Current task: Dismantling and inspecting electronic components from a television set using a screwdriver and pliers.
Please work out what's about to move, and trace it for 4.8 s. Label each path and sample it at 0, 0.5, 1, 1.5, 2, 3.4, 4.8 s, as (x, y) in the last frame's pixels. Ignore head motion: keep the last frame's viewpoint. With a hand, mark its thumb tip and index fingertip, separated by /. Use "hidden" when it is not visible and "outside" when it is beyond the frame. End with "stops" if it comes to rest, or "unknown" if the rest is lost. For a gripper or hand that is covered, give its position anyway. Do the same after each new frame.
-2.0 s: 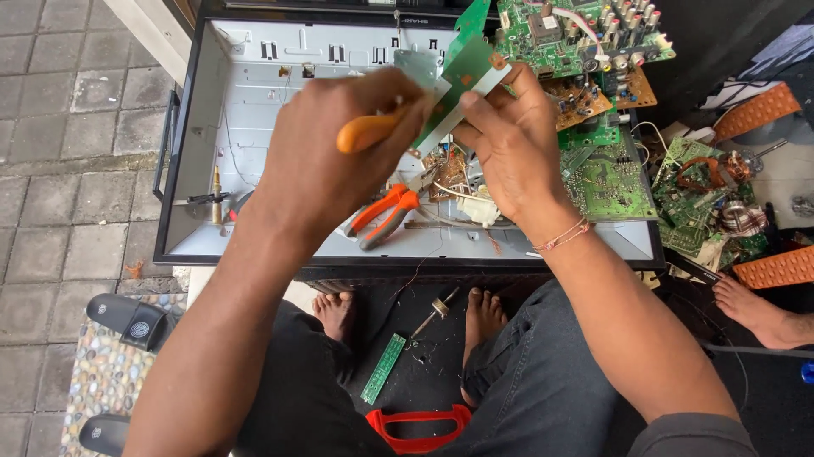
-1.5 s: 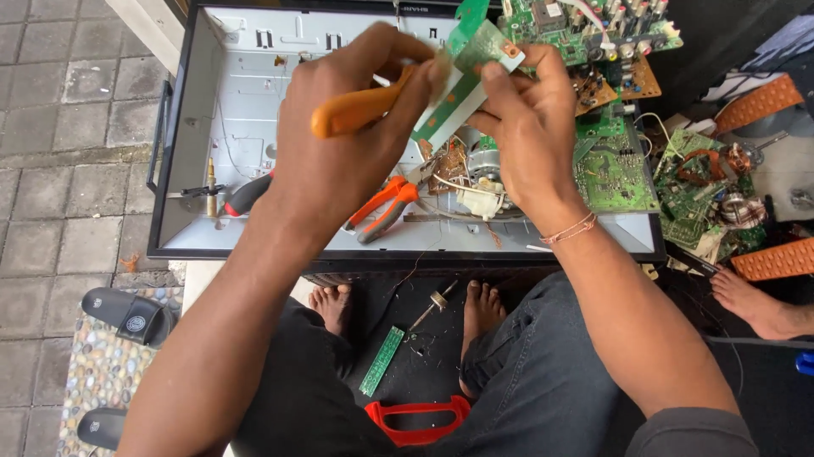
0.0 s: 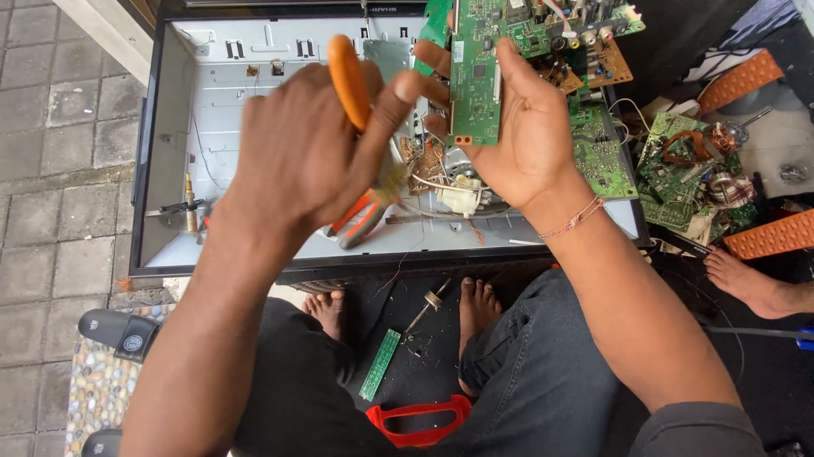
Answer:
orange-handled brush: (364, 117) (393, 104) (390, 103) (414, 139) (365, 112) (348, 125) (371, 96)
narrow green circuit board: (477, 70) (465, 81) (462, 83) (459, 79) (480, 79) (556, 150) (553, 154)
left hand: (406, 89)/(365, 129) (461, 105)/(429, 91) (458, 95)/(418, 101) (464, 134)/(428, 136) (408, 90)/(367, 115) (350, 126)/(337, 141) (401, 102)/(391, 116)
right hand: (508, 43)/(450, 25) (495, 49)/(453, 58) (489, 57)/(454, 52) (489, 59)/(460, 46) (501, 46)/(455, 38) (573, 148)/(571, 127) (440, 233)/(442, 217)

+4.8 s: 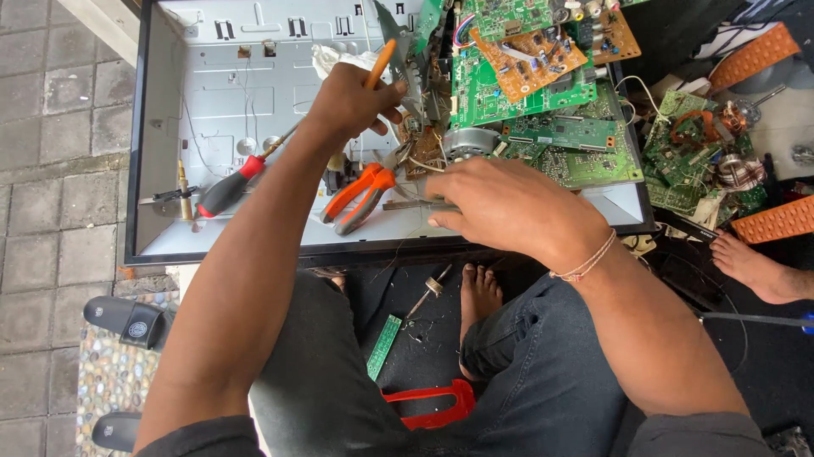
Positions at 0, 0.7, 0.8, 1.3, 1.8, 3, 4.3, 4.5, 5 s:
orange-handled brush: (371, 83) (294, 121) (297, 125) (274, 127) (242, 98) (302, 84) (287, 115) (285, 116) (286, 125)
small white connector with wires: hidden hidden hidden hidden hidden (378, 35) (361, 92) (363, 100) (363, 132)
red and black screwdriver: (259, 160) (259, 160) (259, 160) (264, 182) (254, 165) stops
perforated grey metal plate: (396, 53) (362, 63) stops
crumpled white tissue: (333, 58) (333, 58) (333, 58) (333, 65) (297, 65) stops
left hand: (402, 87)/(392, 103) (284, 139)/(282, 134) (290, 147)/(281, 132) (281, 151)/(267, 135) (257, 112)/(245, 101) (363, 87)/(355, 86) (357, 109)/(350, 109) (360, 116)/(354, 115) (352, 143)/(359, 141)
right hand: (443, 221)/(446, 205) (426, 235)/(410, 206) (419, 234)/(407, 204) (407, 232)/(406, 196) (420, 235)/(403, 204) (381, 84)/(373, 96) (374, 106)/(372, 102) (376, 109)/(373, 100) (379, 139)/(366, 117)

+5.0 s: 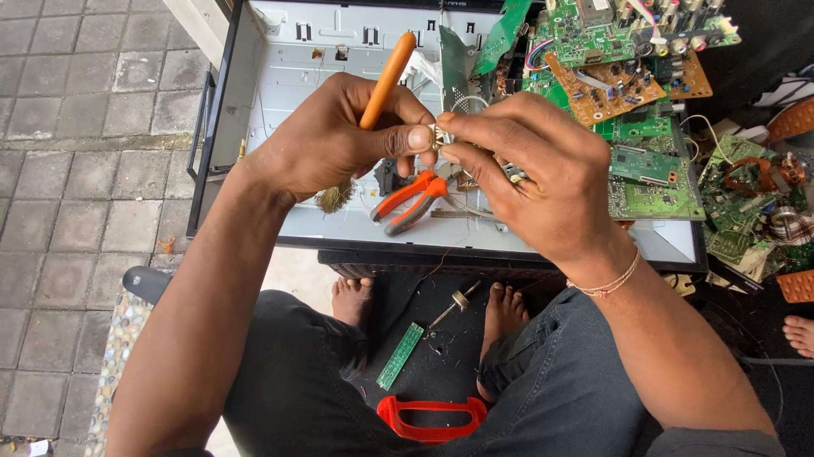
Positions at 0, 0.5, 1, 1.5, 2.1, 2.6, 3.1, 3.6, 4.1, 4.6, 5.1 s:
orange-handled brush: (369, 122) (380, 119) (382, 115) (390, 124) (394, 113) (396, 116) (411, 114) (409, 112) (419, 122) (420, 128) (423, 121)
small white connector with wires: (440, 136) (450, 132) (453, 123) (459, 139) (465, 126) (485, 104) (482, 103) (495, 112) (510, 103) (502, 105) (495, 107)
left hand: (429, 146)/(433, 145) (440, 136)/(441, 145) (443, 124)/(442, 144) (445, 143)/(439, 157) (458, 111)/(451, 144) (475, 130)/(476, 117) (468, 126)/(469, 116) (482, 127)/(481, 143) (494, 123)/(486, 126) (489, 126)/(485, 110) (476, 122)/(467, 126)
right hand: (453, 145)/(449, 123) (462, 140)/(466, 127) (460, 142)/(467, 123) (491, 117)/(495, 106) (471, 152)/(478, 115) (490, 121)/(507, 102) (488, 113)/(503, 111) (519, 118)/(510, 98) (521, 99)/(518, 102) (506, 104)/(512, 104) (503, 104)/(503, 109)

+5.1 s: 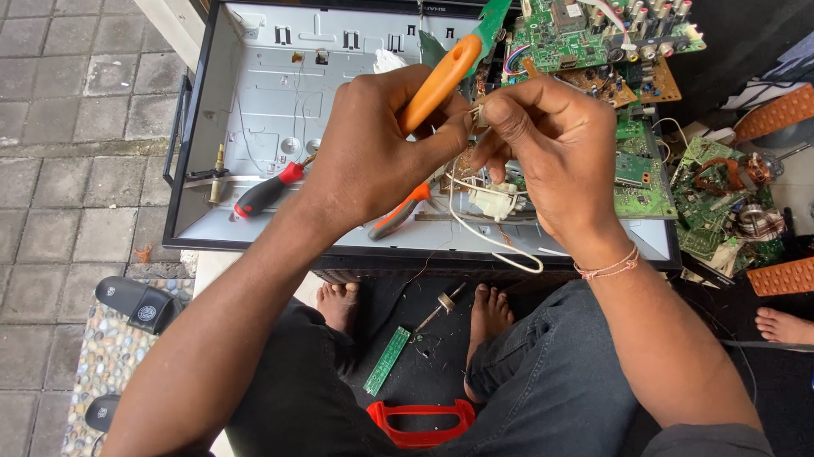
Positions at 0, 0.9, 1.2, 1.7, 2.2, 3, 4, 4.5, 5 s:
orange-handled brush: (407, 127) (396, 110) (397, 112) (393, 112) (398, 121) (399, 126) (391, 124) (403, 127) (399, 124)
small white connector with wires: (477, 113) (465, 96) (469, 102) (478, 97) (485, 110) (480, 116) (467, 111) (474, 114) (476, 127)
left hand: (459, 128)/(450, 131) (453, 112)/(449, 119) (459, 113)/(452, 121) (460, 111)/(466, 120) (470, 125)/(468, 130) (472, 125)/(468, 130) (462, 127)/(457, 126) (465, 123)/(462, 127) (471, 128)/(470, 133)
right hand: (485, 110)/(485, 115) (465, 125)/(471, 101) (472, 124)/(482, 102) (483, 132)/(486, 89) (479, 132)/(490, 97) (468, 126)/(487, 103) (478, 121)/(484, 105) (483, 117)/(491, 115) (478, 132)/(491, 118)

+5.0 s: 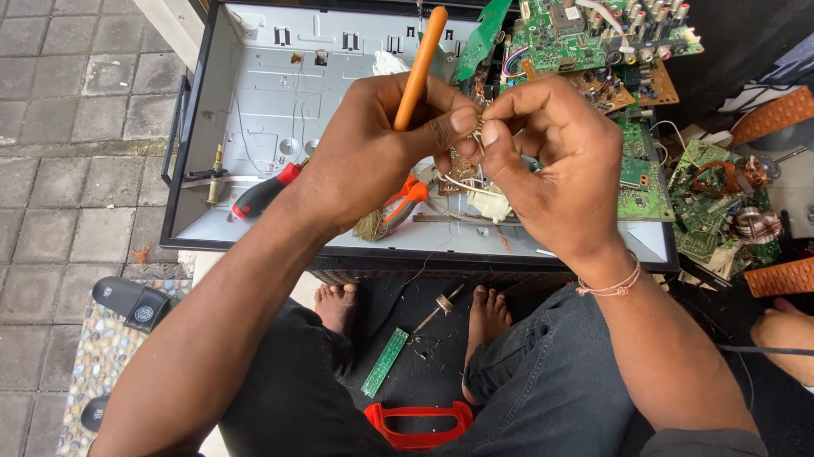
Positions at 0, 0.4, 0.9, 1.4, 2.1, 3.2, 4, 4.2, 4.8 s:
orange-handled brush: (401, 126) (392, 119) (383, 120) (387, 121) (403, 129) (406, 131) (407, 128) (403, 127) (393, 119)
small white connector with wires: (478, 128) (472, 127) (465, 117) (472, 113) (480, 103) (488, 102) (485, 101) stops
left hand: (472, 130)/(471, 134) (460, 121)/(466, 127) (452, 114)/(459, 119) (465, 131)/(472, 112) (469, 127)/(459, 104) (471, 112)/(448, 117) (465, 120)/(457, 126) (467, 117)/(457, 125) (466, 114)/(459, 120)
right hand: (480, 134)/(493, 120) (482, 134)/(496, 111) (477, 127)/(488, 109) (471, 138)/(490, 98) (488, 126)/(487, 93) (508, 106)/(486, 95) (505, 102)/(482, 98) (500, 104)/(477, 97) (489, 117)/(485, 101)

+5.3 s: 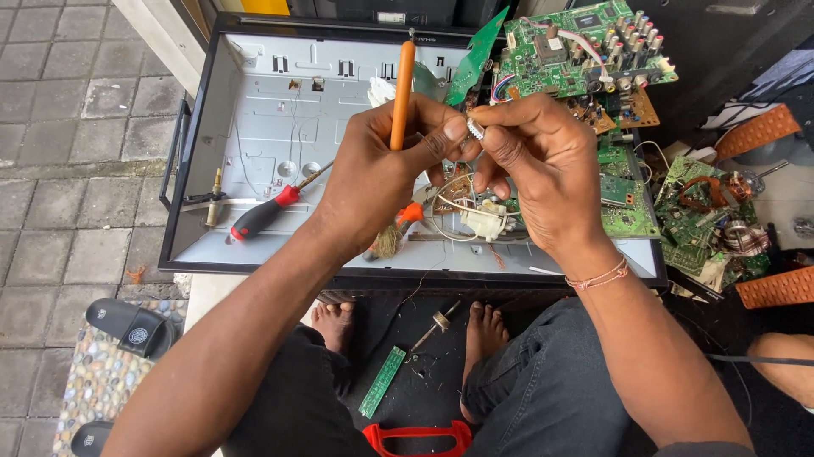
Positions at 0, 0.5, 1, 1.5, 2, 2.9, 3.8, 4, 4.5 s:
orange-handled brush: (397, 145) (397, 141) (393, 142) (393, 144) (402, 145) (388, 141) (295, 100) (285, 87) (264, 81)
small white connector with wires: (474, 128) (481, 125) (480, 132) (482, 136) (484, 139) (487, 127) (501, 129) (513, 125) (520, 141)
left hand: (463, 129)/(462, 141) (466, 128)/(465, 143) (465, 145)/(465, 149) (463, 134)/(462, 145) (468, 141)/(466, 153) (452, 135)/(459, 148) (312, 83)/(316, 109) (299, 77)/(290, 85) (282, 92)/(251, 93)
right hand: (485, 137)/(486, 122) (491, 134)/(485, 118) (493, 132)/(489, 118) (498, 141)/(495, 128) (493, 143)/(491, 133) (500, 132)/(491, 121) (489, 139)/(496, 126) (501, 138)/(510, 127) (508, 150)/(517, 140)

